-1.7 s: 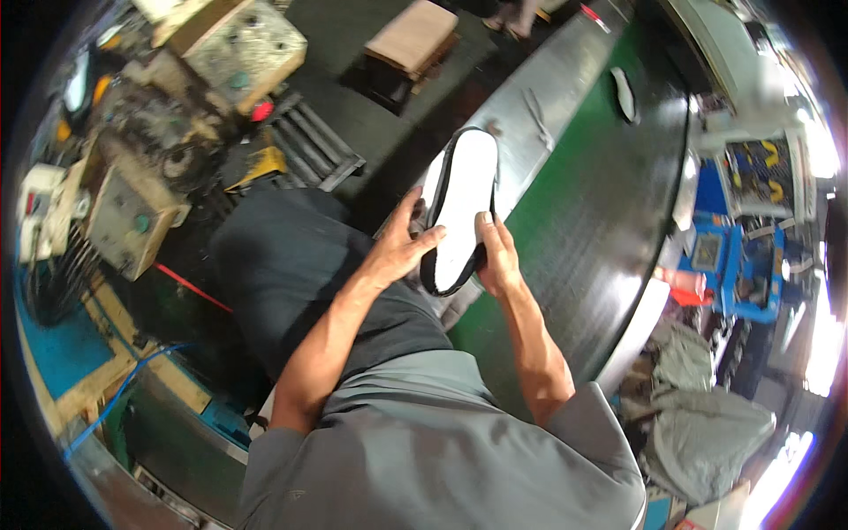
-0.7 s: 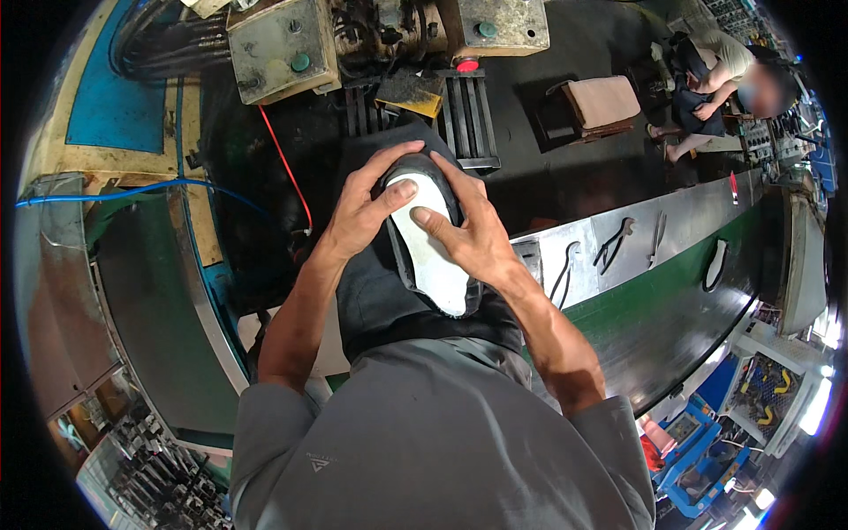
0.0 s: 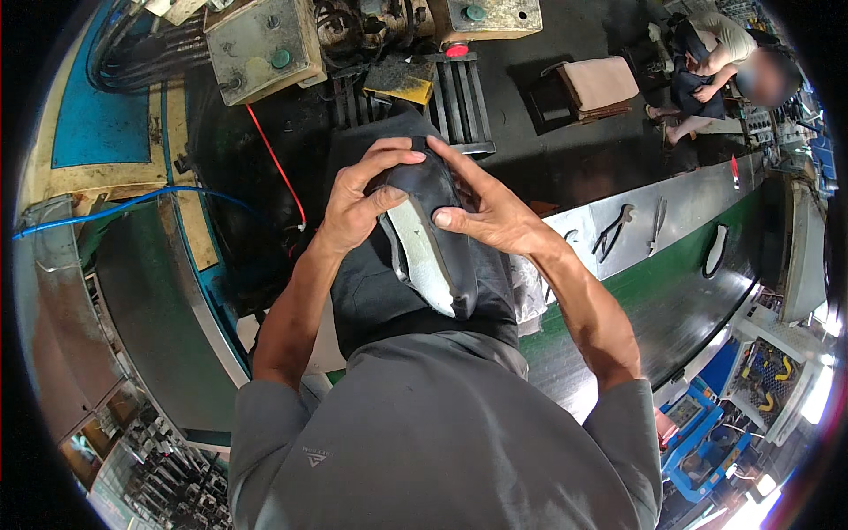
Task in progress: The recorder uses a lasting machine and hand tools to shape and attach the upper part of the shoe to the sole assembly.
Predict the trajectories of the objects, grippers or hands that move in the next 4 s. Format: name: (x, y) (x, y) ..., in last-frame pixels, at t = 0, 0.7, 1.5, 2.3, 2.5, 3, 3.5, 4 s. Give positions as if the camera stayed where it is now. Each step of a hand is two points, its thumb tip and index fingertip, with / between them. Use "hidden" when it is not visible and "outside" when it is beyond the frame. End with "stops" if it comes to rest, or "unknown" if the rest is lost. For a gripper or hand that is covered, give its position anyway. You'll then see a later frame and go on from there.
black shoe with white insole: (427, 236) (454, 229) (459, 230) (455, 202) (494, 153) outside outside outside
black shoe with white insole: outside outside outside outside outside outside (219, 143) (291, 149)
left hand: (405, 197)/(417, 160) (415, 163)/(426, 142) (441, 264)/(429, 220) (418, 143)/(422, 135) (316, 13)/(328, 12) outside (172, 194)/(248, 139) (237, 190)/(299, 143)
right hand: (435, 220)/(432, 144) (445, 178)/(449, 140) (480, 262)/(485, 217) (461, 290)/(445, 250) (484, 261)/(484, 207) (410, 22)/outside outside outside

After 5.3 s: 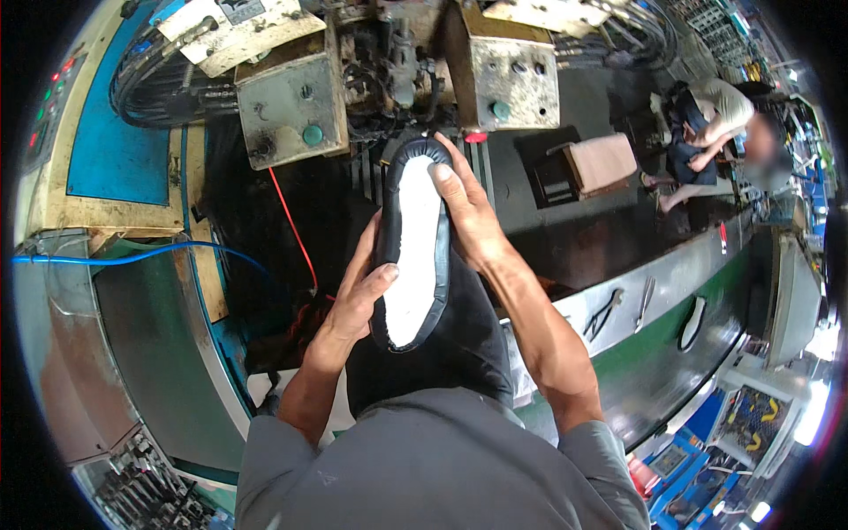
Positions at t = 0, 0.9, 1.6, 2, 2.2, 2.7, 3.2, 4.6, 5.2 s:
black shoe with white insole: hidden hidden outside outside outside outside outside outside (360, 47)
black shoe with white insole: (413, 245) (182, 317) hidden hidden hidden hidden hidden hidden hidden
black shoe with white insole: (693, 323) (693, 323) (693, 323) (693, 323) (693, 323) (684, 343) (632, 389) (528, 340) (472, 48)
left hand: (394, 267)/(385, 211) (204, 323)/(202, 310) (547, 316)/(556, 315) (555, 368)/(567, 363) (557, 366)/(566, 360) (557, 368)/(564, 361) (594, 344)/(610, 327) (416, 201)/(420, 184) (319, 68)/(344, 42)
right hand: (438, 165)/(433, 141) (493, 299)/(490, 286) (524, 446)/(520, 448) (622, 393)/(620, 399) (657, 360)/(663, 369) (645, 350)/(643, 360) (591, 381)/(589, 381) (490, 375)/(502, 336) (463, 169)/(473, 89)

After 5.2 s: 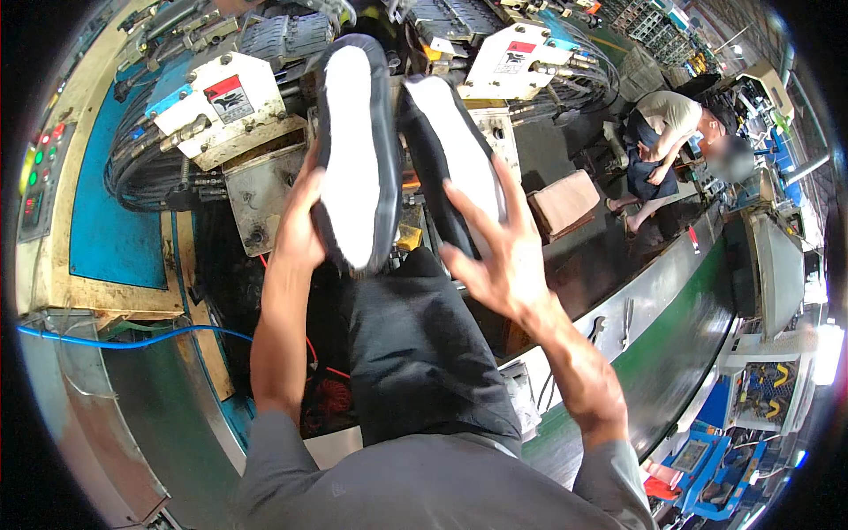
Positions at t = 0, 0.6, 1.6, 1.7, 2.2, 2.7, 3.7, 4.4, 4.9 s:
black shoe with white insole: (355, 156) (306, 352) (408, 311) (416, 320) (440, 347) (453, 355) (459, 350) (453, 354) (445, 356)
black shoe with white insole: (450, 159) (390, 115) (374, 52) (378, 52) hidden hidden hidden hidden hidden
silver lasting pliers: (546, 388) (546, 388) hidden hidden (550, 375) (553, 373) (465, 376) (466, 367) (457, 361)
left hand: (319, 173)/(333, 141) (300, 378)/(295, 333) (393, 343)/(385, 314) (402, 345)/(384, 319) (440, 366)/(402, 330) (421, 363)/(401, 341) (442, 385)/(416, 340) (440, 382)/(412, 342) (445, 378)/(414, 340)
right hand: (449, 254)/(452, 187) (370, 195)/(373, 139) (337, 93)/(349, 49) (344, 92)/(357, 50) (543, 364)/(559, 353) (548, 381)/(550, 380) (485, 385)/(492, 373) (478, 378)/(490, 376) (485, 372)/(487, 361)

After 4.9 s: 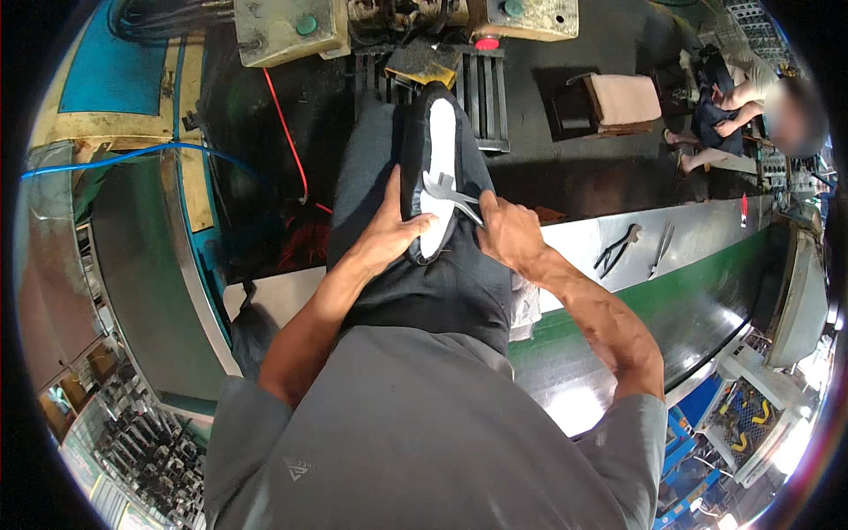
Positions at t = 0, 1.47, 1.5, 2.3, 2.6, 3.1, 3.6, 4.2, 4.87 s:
black shoe with white insole: (433, 172) (119, 207) (119, 207) (119, 207) (119, 207) (119, 207) (119, 207) (119, 207) hidden
black shoe with white insole: hidden outside outside (450, 118) (450, 196) (445, 195) (433, 199) (206, 261) hidden
silver lasting pliers: (453, 197) (480, 163) (490, 163) (547, 189) (528, 108) (496, 183) (487, 226) (579, 260) (576, 267)
left hand: (434, 218)/(407, 165) (239, 63)/(248, 54) (259, 28)/(271, 18) (432, 163)/(406, 83) (446, 229)/(420, 172) (436, 247)/(411, 168) (421, 245)/(399, 174) (220, 263)/(195, 253) (411, 158)/(420, 143)
right hand: (489, 227)/(494, 214) (466, 191)/(466, 184) (471, 190)/(466, 184) (537, 217)/(547, 207) (515, 142)/(535, 132) (503, 211)/(514, 202) (502, 252)/(513, 240) (572, 269)/(588, 265) (481, 222)/(485, 207)

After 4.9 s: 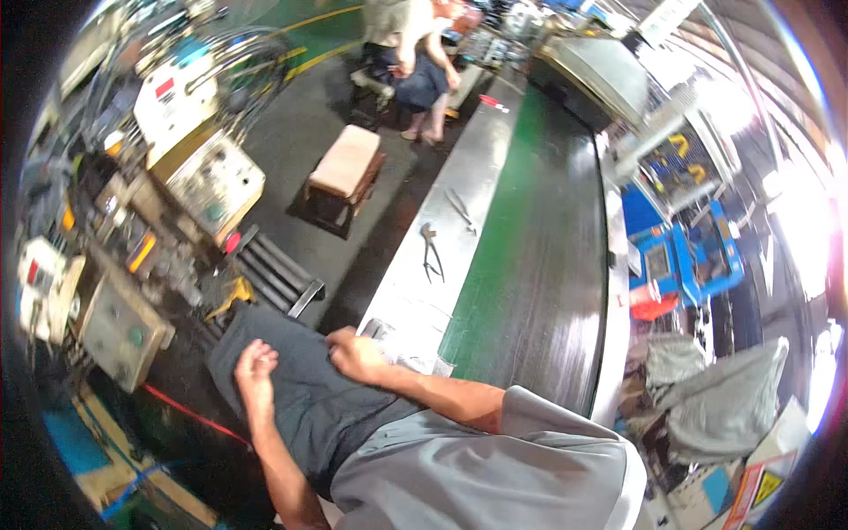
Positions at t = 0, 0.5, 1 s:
right hand: (339, 349)/(333, 338) (341, 352)/(339, 344) (358, 330)/(352, 320)

